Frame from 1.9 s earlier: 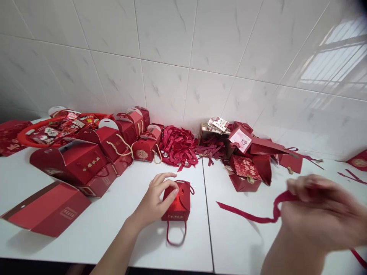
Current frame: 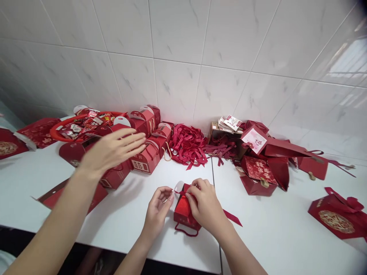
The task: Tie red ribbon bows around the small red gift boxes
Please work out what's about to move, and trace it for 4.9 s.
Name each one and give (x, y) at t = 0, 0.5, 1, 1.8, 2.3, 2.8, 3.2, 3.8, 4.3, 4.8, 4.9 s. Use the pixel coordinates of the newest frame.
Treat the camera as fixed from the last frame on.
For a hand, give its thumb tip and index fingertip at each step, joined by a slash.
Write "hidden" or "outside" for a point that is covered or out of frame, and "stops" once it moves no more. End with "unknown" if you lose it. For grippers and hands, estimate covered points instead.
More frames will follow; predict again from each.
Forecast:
red satin ribbon: (198, 201) (198, 202) (185, 195) (193, 196) (194, 196) (201, 195) (208, 197) (199, 172) (195, 186) (196, 193) (194, 199)
left hand: (173, 194)/(172, 192) (173, 193)/(175, 188) (146, 197)/(146, 201) (162, 189)/(160, 188) (177, 194)/(163, 188) (162, 171)/(164, 183) (179, 168)/(184, 168) (202, 172)/(189, 138) (181, 162)/(192, 154) (157, 183)/(154, 169) (151, 192)/(153, 183)
right hand: (190, 193)/(187, 197) (188, 192)/(186, 196) (215, 203)/(212, 212) (221, 198)/(219, 195) (231, 194)/(225, 191) (240, 193)/(234, 189) (245, 177)/(238, 170) (200, 174)/(193, 171) (206, 180)/(191, 178) (242, 195)/(236, 195) (243, 201)/(241, 205)

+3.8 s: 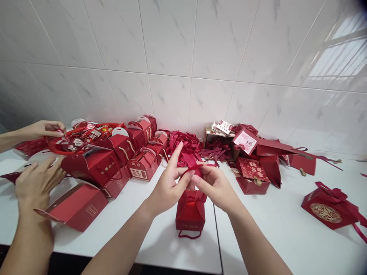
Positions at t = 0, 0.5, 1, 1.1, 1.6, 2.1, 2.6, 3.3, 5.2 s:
small red gift box with cord handles: (190, 212) (190, 212) (190, 212) (190, 212) (192, 207) (198, 216) (197, 216) (199, 224) (306, 191)
red satin ribbon: (192, 172) (189, 186) (192, 191) (192, 198) (193, 196) (200, 199) (201, 198) (202, 202) (316, 186)
left hand: (194, 172)/(182, 143) (176, 165)/(186, 158) (155, 188)/(153, 175) (150, 197)/(152, 189) (182, 196)/(178, 200) (191, 204)/(191, 220) (190, 205)/(199, 205) (195, 211)/(204, 215) (99, 216)/(100, 202)
right hand: (192, 173)/(187, 172) (199, 180)/(186, 179) (235, 193)/(230, 194) (238, 200)/(237, 204) (203, 199)/(207, 189) (207, 202)/(207, 212) (199, 211)/(195, 216) (205, 218)/(201, 219) (216, 189)/(208, 178)

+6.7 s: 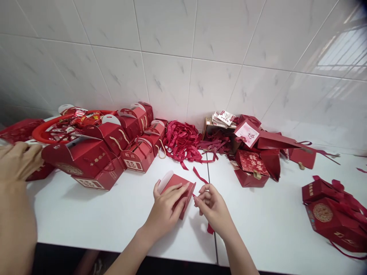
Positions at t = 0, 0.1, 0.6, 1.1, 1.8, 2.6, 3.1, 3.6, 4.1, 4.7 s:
small pale red gift box with gold lettering: (178, 195) (178, 195) (178, 195) (178, 195) (178, 195) (181, 200) (180, 198) (187, 198) (189, 203) (188, 205)
red satin ribbon: (201, 200) (200, 200) (199, 199) (199, 200) (198, 199) (198, 200) (208, 214) (220, 230) (197, 204) (183, 190)
left hand: (182, 199)/(190, 185) (182, 198)/(191, 186) (183, 199)/(194, 188) (184, 200)/(193, 188) (185, 197)/(193, 192) (188, 193)/(194, 188) (177, 185)/(166, 174) (181, 183)/(176, 175) (181, 186)/(180, 180) (179, 194)/(179, 183)
right hand: (195, 196)/(200, 194) (194, 196)/(199, 194) (196, 196)/(201, 195) (194, 198)/(199, 196) (191, 197)/(193, 184) (199, 208)/(195, 215) unknown

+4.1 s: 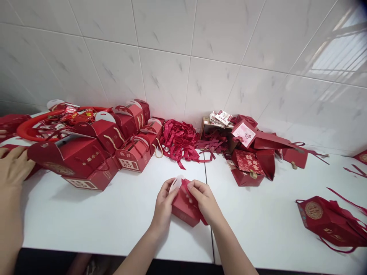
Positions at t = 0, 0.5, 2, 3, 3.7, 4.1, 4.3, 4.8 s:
small pale red gift box with gold lettering: (186, 205) (185, 207) (191, 202) (200, 204) stops
red satin ribbon: (195, 205) (181, 191) (189, 192) (200, 191) (203, 193) (204, 191) (204, 191) (203, 171)
left hand: (178, 187)/(178, 181) (177, 195)/(177, 184) (175, 188)/(172, 190) (160, 157)/(168, 156) (184, 156)/(192, 156) (199, 155)/(204, 155) (203, 158)/(205, 162) (202, 172)/(197, 163)
right hand: (187, 184)/(188, 195) (181, 188)/(182, 198) (217, 203)/(215, 211) (239, 176)/(235, 172) (262, 166)/(253, 166) (240, 161)/(233, 160) (227, 159)/(223, 157) (215, 168)/(204, 168)

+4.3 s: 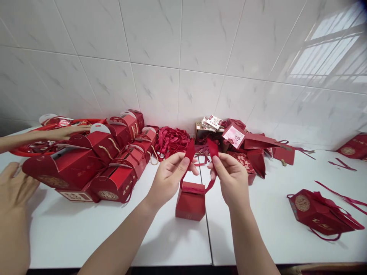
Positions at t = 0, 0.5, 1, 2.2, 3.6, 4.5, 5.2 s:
small pale red gift box with gold lettering: (191, 202) (191, 202) (191, 202) (192, 198) (193, 218) (189, 209) (297, 194)
red satin ribbon: (194, 189) (194, 172) (191, 167) (191, 192) (195, 209) (189, 202) (304, 185)
left hand: (191, 159)/(194, 162) (192, 173)/(188, 164) (184, 167)/(186, 157) (180, 187)/(175, 185) (183, 210)/(190, 215) (181, 192)/(177, 197) (127, 185)/(119, 178)
right hand: (213, 158)/(210, 157) (203, 168)/(194, 169) (209, 174)/(199, 168) (207, 195)/(210, 190) (205, 216)/(206, 218) (206, 217)/(205, 194) (248, 187)/(257, 179)

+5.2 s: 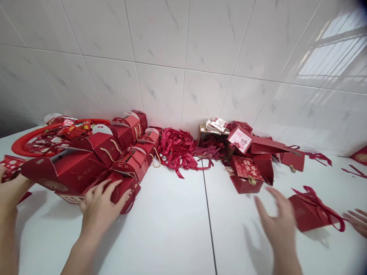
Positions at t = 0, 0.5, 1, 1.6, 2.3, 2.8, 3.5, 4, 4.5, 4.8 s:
small red gift box with gold emblem and cord handles: (119, 191) (167, 219) (177, 219) (177, 226) (184, 219) (184, 219) (184, 220) (183, 221) (180, 222) (178, 223)
red satin ribbon: hidden hidden hidden (189, 167) (225, 205) (208, 197) (220, 202) (212, 200) (197, 193) (202, 195)
left hand: (127, 189)/(120, 181) (164, 235)/(174, 217) (179, 235)/(186, 222) (177, 240)/(184, 226) (185, 218)/(193, 210) (189, 215)/(196, 209) (191, 213)/(195, 213) (180, 217)/(185, 208) (164, 215)/(163, 209) (165, 216)/(162, 208)
right hand: (257, 197)/(267, 188) (180, 180)/(180, 179) (189, 174)/(188, 173) (194, 167)/(192, 173) (236, 195)/(234, 187) (208, 209)/(209, 208) (203, 212)/(202, 209) (211, 219)/(205, 220) (191, 209)/(185, 204) (179, 209)/(176, 212)

